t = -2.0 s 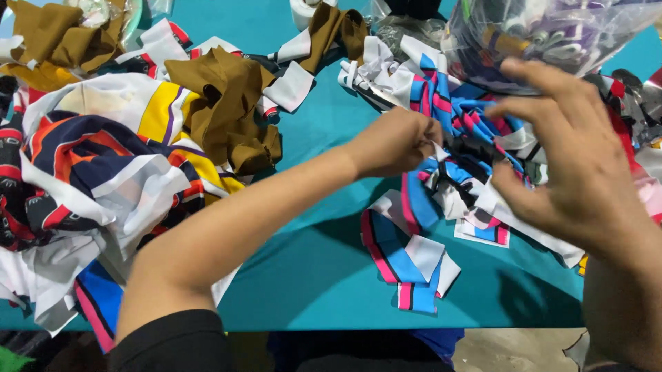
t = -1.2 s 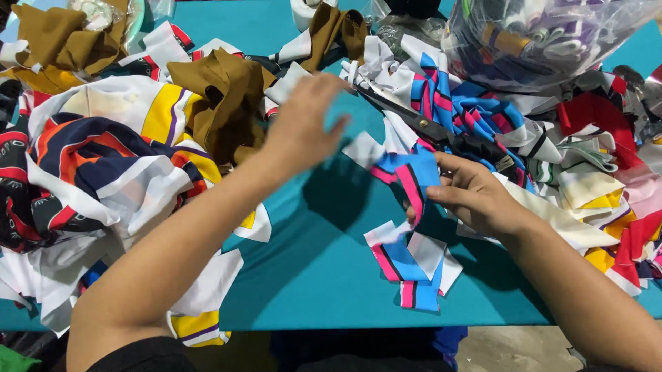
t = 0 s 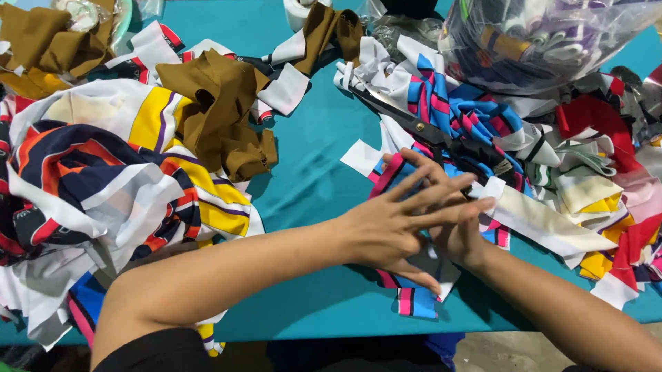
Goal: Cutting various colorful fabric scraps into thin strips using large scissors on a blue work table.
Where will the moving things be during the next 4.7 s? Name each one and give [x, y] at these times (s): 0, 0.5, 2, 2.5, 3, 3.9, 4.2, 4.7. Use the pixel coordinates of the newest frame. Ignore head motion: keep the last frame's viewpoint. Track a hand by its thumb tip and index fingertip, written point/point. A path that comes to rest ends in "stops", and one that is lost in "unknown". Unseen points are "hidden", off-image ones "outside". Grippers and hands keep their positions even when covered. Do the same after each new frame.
blue and pink fabric strip: [398, 191] [409, 194] [409, 221] [394, 225] [387, 190] [398, 195] [394, 203] [411, 167]
left hand: [438, 301]/[446, 238] [502, 303]/[526, 227] [398, 218]/[393, 181] [384, 198]/[391, 179] [362, 161]/[352, 175] [377, 179]/[374, 172] [372, 179]/[377, 178] [378, 164]/[384, 135]
right hand: [473, 207]/[406, 156] [514, 182]/[439, 142] [424, 199]/[395, 167] [403, 219]/[390, 209] [388, 217]/[395, 161] [414, 218]/[388, 191] [413, 226]/[408, 217] [441, 183]/[417, 172]

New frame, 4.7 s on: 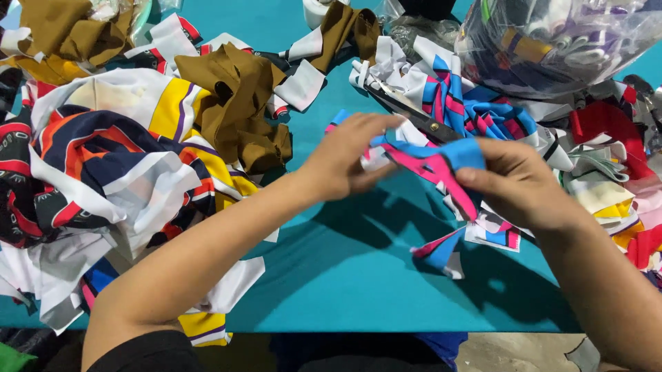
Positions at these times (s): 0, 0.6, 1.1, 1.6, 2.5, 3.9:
blue and pink fabric strip: [429, 165] [443, 143] [400, 96] [369, 125] [407, 187] [390, 180]
left hand: [396, 162]/[403, 133] [431, 114]/[459, 95] [320, 23]/[335, 40] [249, 72]/[262, 80] [394, 189]/[391, 184] [409, 158]/[409, 154]
right hand: [461, 180]/[437, 170] [416, 162]/[415, 181] [468, 184]/[469, 197] [486, 196]/[465, 164] [448, 217]/[435, 193] [447, 180]/[446, 173]

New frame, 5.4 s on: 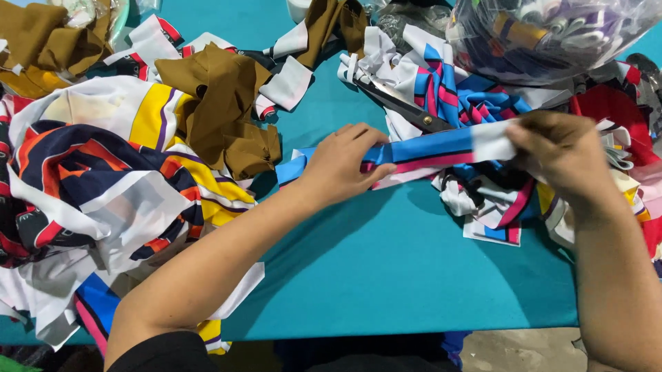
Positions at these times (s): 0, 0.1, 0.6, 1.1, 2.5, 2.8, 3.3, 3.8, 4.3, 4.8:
blue and pink fabric strip: [414, 155] [426, 148] [459, 148] [457, 156] [333, 193] [374, 186] [382, 181] stops
left hand: [394, 167]/[387, 148] [386, 169]/[383, 152] [359, 177]/[346, 180] [325, 196]/[327, 186] [311, 173]/[317, 175] [332, 194]/[336, 171] [335, 217]/[337, 191] [332, 210]/[330, 199] [325, 201]/[332, 193] [325, 204]/[331, 198]
right hand: [514, 134]/[505, 131] [544, 123]/[534, 114] [601, 100]/[600, 95] [611, 111]/[625, 96] [336, 178]/[323, 169] [404, 168]/[401, 158] [431, 174]/[428, 146] [427, 159]/[422, 140] [429, 168]/[425, 155] [433, 166]/[429, 165]

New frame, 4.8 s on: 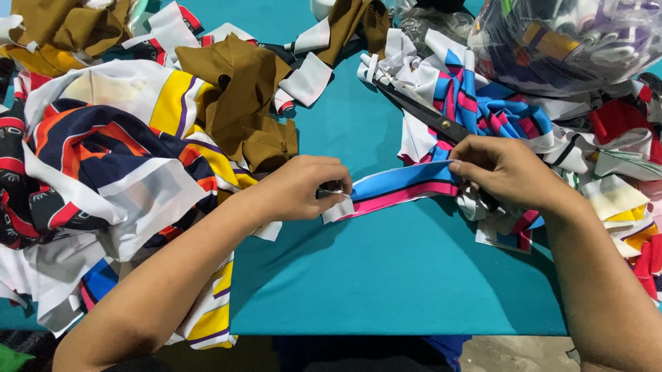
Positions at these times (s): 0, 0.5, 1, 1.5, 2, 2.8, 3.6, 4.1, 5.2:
blue and pink fabric strip: [398, 186] [412, 184] [373, 200] [374, 199] [375, 201] [390, 199] [393, 198] [387, 200] [395, 195]
left hand: [342, 201]/[349, 195] [347, 207]/[355, 201] [344, 194]/[352, 187] [366, 208]/[367, 184] [365, 203]/[364, 189] [362, 212]/[373, 209] [374, 225]/[379, 217] [384, 232]/[379, 214] [379, 221]/[378, 212]
right hand: [452, 169]/[448, 168] [466, 156]/[457, 150] [389, 183]/[374, 157] [380, 199]/[369, 169] [390, 198]/[380, 174] [407, 177]/[410, 173] [402, 178]/[406, 170] [395, 194]/[400, 187] [402, 190]/[408, 179]

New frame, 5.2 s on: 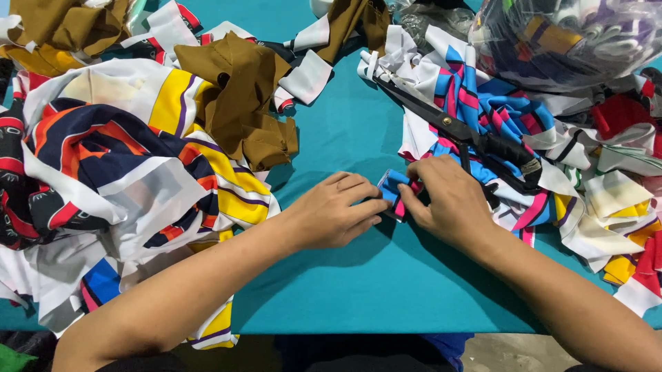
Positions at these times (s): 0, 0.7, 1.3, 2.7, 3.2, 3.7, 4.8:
large black scissors: [461, 131] [461, 131] [461, 131] [461, 131] [461, 131] [474, 130] [489, 107]
left hand: [379, 218]/[378, 210] [368, 195]/[373, 185] [396, 191]/[400, 172] [486, 159]/[491, 158] [481, 157]/[491, 154] [473, 135]/[491, 125] [484, 102]/[461, 99]
right hand: [402, 187]/[408, 177] [389, 204]/[394, 193] [399, 196]/[398, 175] unknown

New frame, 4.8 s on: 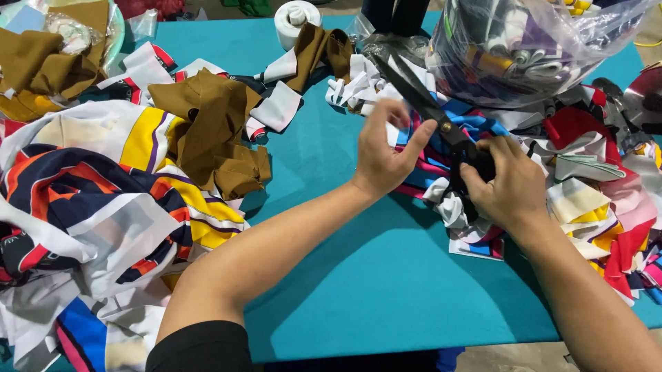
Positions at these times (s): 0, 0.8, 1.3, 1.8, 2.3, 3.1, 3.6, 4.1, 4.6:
large black scissors: [445, 126] [404, 123] [417, 144] [459, 111] [437, 126] [429, 158] [476, 130] [471, 131] [441, 138]
large blue and pink striped fabric: [455, 145] [455, 145] [455, 145] [439, 145] [436, 164] [450, 138] [450, 163] [432, 188] [387, 179]
left hand: [428, 126]/[409, 123] [428, 117]/[427, 137] [445, 136]/[446, 142] [461, 201]/[465, 161] [452, 150]/[427, 166] [461, 174]/[430, 181] [455, 214]/[463, 174] [374, 223]/[375, 233] [364, 235]/[373, 229]
right hand: [464, 166]/[481, 146] [429, 184]/[440, 156] [439, 202]/[458, 121] [489, 169]/[512, 113] [468, 179]/[484, 123] [464, 200]/[447, 128] [489, 165]/[518, 128] [477, 179]/[503, 131] [452, 191]/[467, 141]

